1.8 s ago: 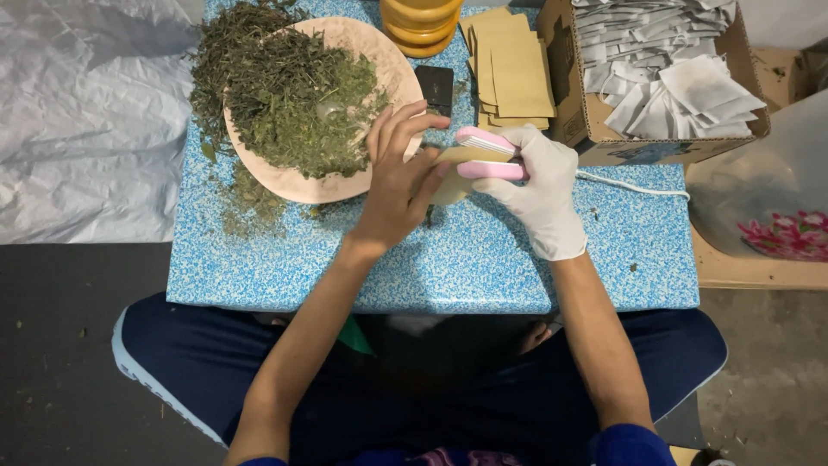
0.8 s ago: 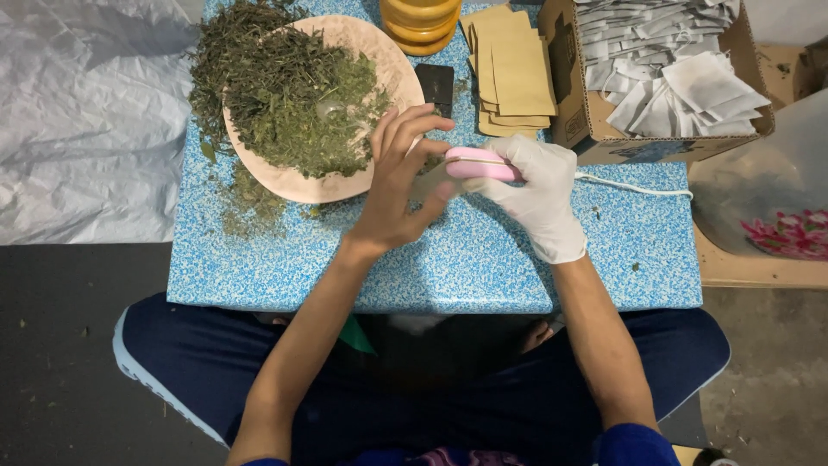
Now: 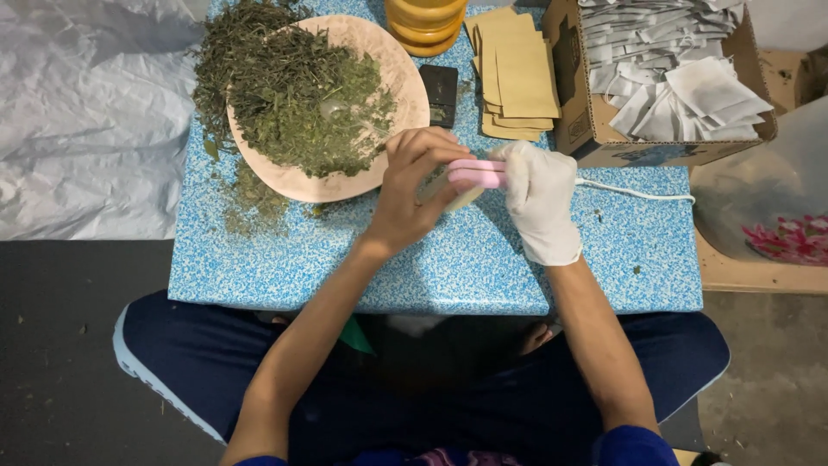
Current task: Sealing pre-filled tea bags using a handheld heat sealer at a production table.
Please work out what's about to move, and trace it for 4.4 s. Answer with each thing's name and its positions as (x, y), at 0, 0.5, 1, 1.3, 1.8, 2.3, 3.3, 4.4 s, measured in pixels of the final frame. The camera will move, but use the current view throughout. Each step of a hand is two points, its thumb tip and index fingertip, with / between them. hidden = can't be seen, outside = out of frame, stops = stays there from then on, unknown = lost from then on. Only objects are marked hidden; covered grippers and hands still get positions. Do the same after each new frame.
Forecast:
pink handheld heat sealer: (489, 173) (493, 177) (495, 184) (502, 181) (500, 179) (505, 179) (507, 178) (523, 168)
brown paper pouch: (458, 195) (464, 195) (463, 198) (467, 199) (466, 195) (465, 192) (462, 186) (407, 155)
left hand: (473, 183)/(475, 159) (480, 186)/(480, 163) (487, 196)/(479, 168) (485, 192)/(462, 186) (486, 189)/(459, 187) (488, 190)/(459, 191) (481, 187)/(461, 185) (402, 140)/(398, 134)
right hand: (505, 154)/(495, 166) (522, 159)/(508, 172) (533, 150)/(507, 175) (530, 149)/(515, 172) (537, 147)/(518, 170) (543, 141)/(519, 171) (544, 140)/(522, 167) (553, 141)/(540, 161)

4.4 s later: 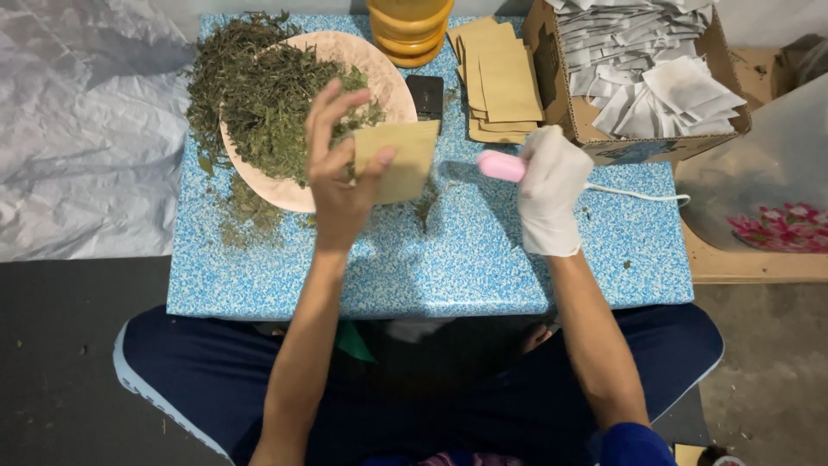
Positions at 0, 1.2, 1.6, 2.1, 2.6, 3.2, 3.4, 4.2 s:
pink handheld heat sealer: (510, 168) (534, 184) stops
brown paper pouch: (397, 159) (428, 173) (426, 204) (437, 200) (450, 164) (464, 142) (490, 130) (715, 54)
left hand: (391, 145)/(388, 140) (429, 163)/(421, 154) (447, 179)/(437, 165) (433, 160)/(427, 162) (424, 155)/(426, 157) (444, 156)/(436, 155) (450, 139)/(423, 111) (624, 80)/(633, 53)
right hand: (538, 143)/(527, 163) (442, 175)/(442, 176) (440, 193)/(442, 194) (449, 186)/(450, 192) (479, 157)/(484, 163) (481, 142)/(511, 114) (498, 131)/(493, 120) (700, 71)/(686, 46)

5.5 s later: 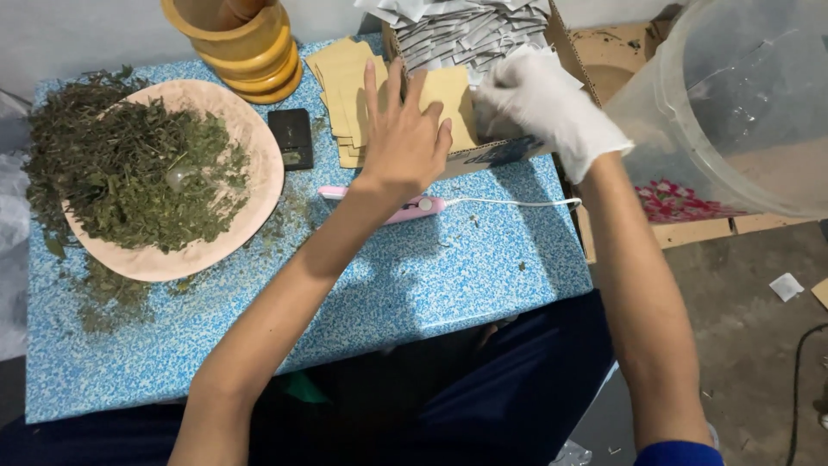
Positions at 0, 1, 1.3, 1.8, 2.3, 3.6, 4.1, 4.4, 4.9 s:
pink handheld heat sealer: (404, 208) (404, 208) (404, 208) (404, 208) (404, 208) (404, 208) (404, 208) (348, 214) (361, 209)
white tea bag: hidden (529, 61) (542, 42) (464, 82) (359, 118) (340, 180) (343, 205) (290, 167) (269, 175)
white tea bag: hidden hidden hidden (520, 85) (536, 79) (547, 84) stops
left hand: (451, 121)/(435, 119) (534, 87)/(522, 85) (534, 76)/(535, 52) (427, 145)/(447, 98) (344, 180)/(359, 131) (360, 253)/(368, 219) (335, 213)/(334, 210) (288, 179)/(288, 175) (253, 184)/(264, 192)
right hand: (471, 94)/(476, 120) (564, 67)/(552, 65) (560, 51)/(562, 50) (487, 107)/(476, 101) (470, 91)/(458, 105) (369, 181)/(367, 187) (372, 199)/(364, 205) (358, 202)/(351, 172) (344, 239)/(354, 183)

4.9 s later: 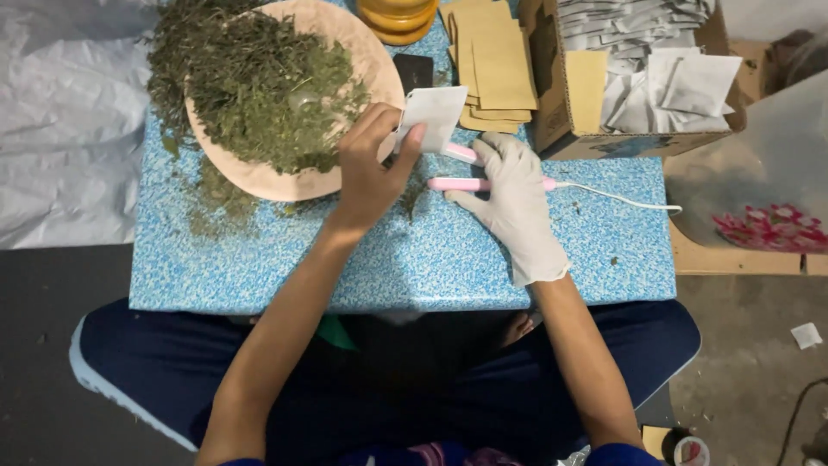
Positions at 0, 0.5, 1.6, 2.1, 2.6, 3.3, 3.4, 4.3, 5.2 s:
pink handheld heat sealer: (476, 172) (494, 151) (458, 176) (489, 160) (502, 163) (516, 151) (509, 149) (489, 157) (477, 165)
white tea bag: (432, 118) (406, 101) (404, 104) (418, 113) (426, 125) (461, 157) (458, 155) (447, 160) (435, 165)
left hand: (420, 123)/(417, 134) (394, 112)/(395, 127) (394, 111)/(393, 124) (409, 116)/(409, 126) (419, 131)/(421, 129) (455, 152)/(456, 152) (454, 149)/(455, 150) (462, 156)/(457, 158) (458, 175)/(463, 153)
right hand: (447, 198)/(473, 145) (443, 175)/(487, 127) (431, 201)/(456, 158) (465, 173)/(505, 139) (478, 179)/(512, 125) (512, 160)/(514, 134) (491, 157)/(504, 140) (458, 175)/(486, 147) (456, 183)/(481, 153)

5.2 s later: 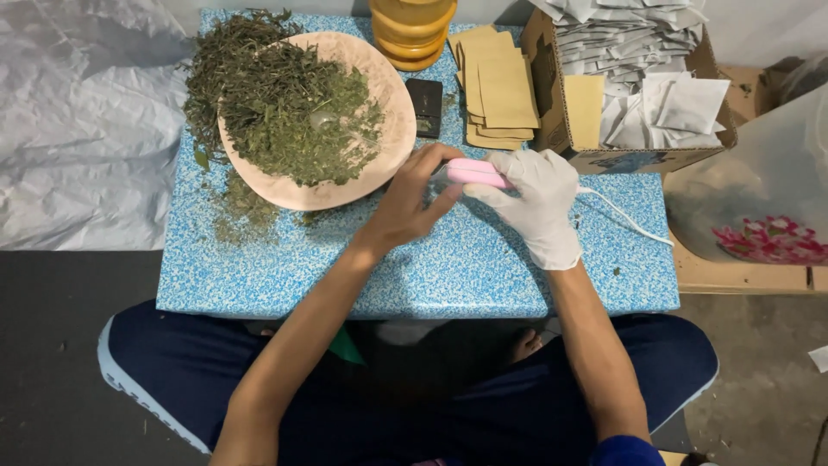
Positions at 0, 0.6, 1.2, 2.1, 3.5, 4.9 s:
pink handheld heat sealer: (481, 173) (476, 177) (476, 180) (492, 171) (496, 169) (502, 166)
white tea bag: (442, 176) hidden hidden (477, 189) (471, 181) (464, 172)
left hand: (464, 184)/(468, 165) (471, 187)/(466, 169) (468, 185)/(466, 181) (471, 180)/(460, 182) (475, 174)/(458, 183) (466, 169)/(450, 178)
right hand: (463, 192)/(485, 165) (494, 159)/(507, 176) (490, 165)/(505, 178) (520, 149)/(517, 173) (527, 146)/(516, 166) (535, 142)/(522, 167)

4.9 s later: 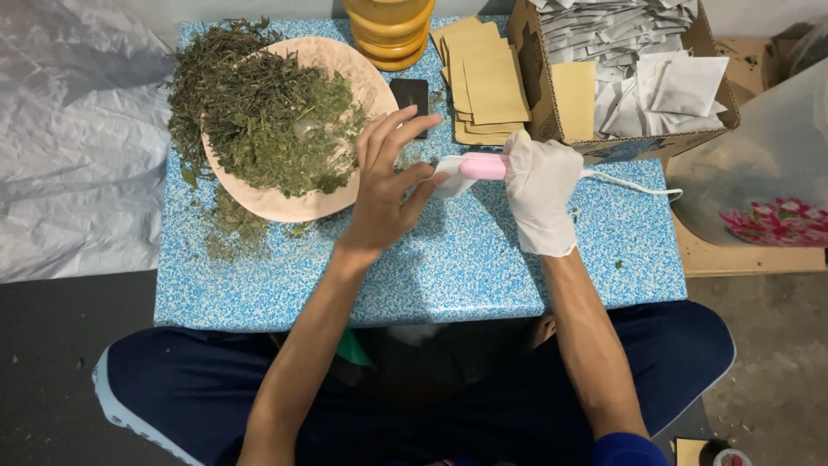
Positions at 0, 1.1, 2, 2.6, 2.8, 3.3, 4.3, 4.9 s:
pink handheld heat sealer: (492, 166) (494, 163) (502, 149) (475, 158) (472, 163) (468, 168) stops
white tea bag: (452, 176) (441, 168) (416, 154) (436, 169) (436, 171) (433, 182) stops
left hand: (451, 174)/(436, 183) (435, 161)/(421, 170) (402, 153)/(401, 164) (433, 169)/(422, 179) (439, 175)/(430, 180) stops
right hand: (523, 139)/(513, 165) (528, 138)/(515, 163) (467, 163)/(511, 149) (436, 190)/(467, 144) (441, 191)/(469, 152) (440, 191)/(463, 161) (439, 181)/(466, 166) (442, 180)/(465, 167)

